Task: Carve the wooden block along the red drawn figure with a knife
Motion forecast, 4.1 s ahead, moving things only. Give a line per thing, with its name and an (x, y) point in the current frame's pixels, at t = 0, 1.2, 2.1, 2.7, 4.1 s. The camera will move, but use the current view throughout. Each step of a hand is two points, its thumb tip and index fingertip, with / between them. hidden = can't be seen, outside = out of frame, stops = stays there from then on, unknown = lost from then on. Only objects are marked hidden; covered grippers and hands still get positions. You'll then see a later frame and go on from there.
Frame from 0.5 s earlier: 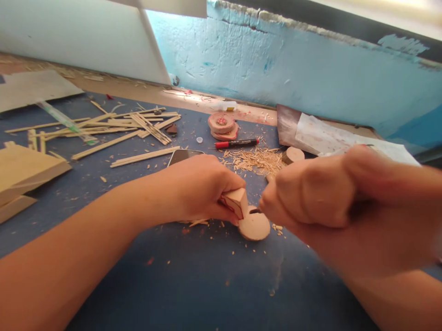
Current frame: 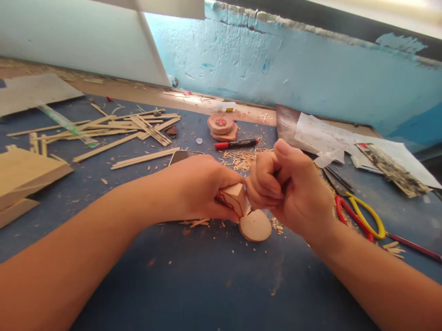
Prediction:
wooden block with red drawing: (235, 199) (232, 166) (225, 208) (238, 192) (238, 187)
carving knife: hidden (292, 188) (275, 205) (284, 189) (280, 196)
left hand: (231, 215)/(228, 211) (245, 190)/(256, 166) (268, 177)/(240, 183) (257, 148)/(227, 160) (255, 197)/(248, 191)
right hand: (276, 132)/(284, 198) (288, 196)/(272, 186) (275, 213)/(258, 202) (280, 184)/(253, 176) (277, 206)/(253, 184)

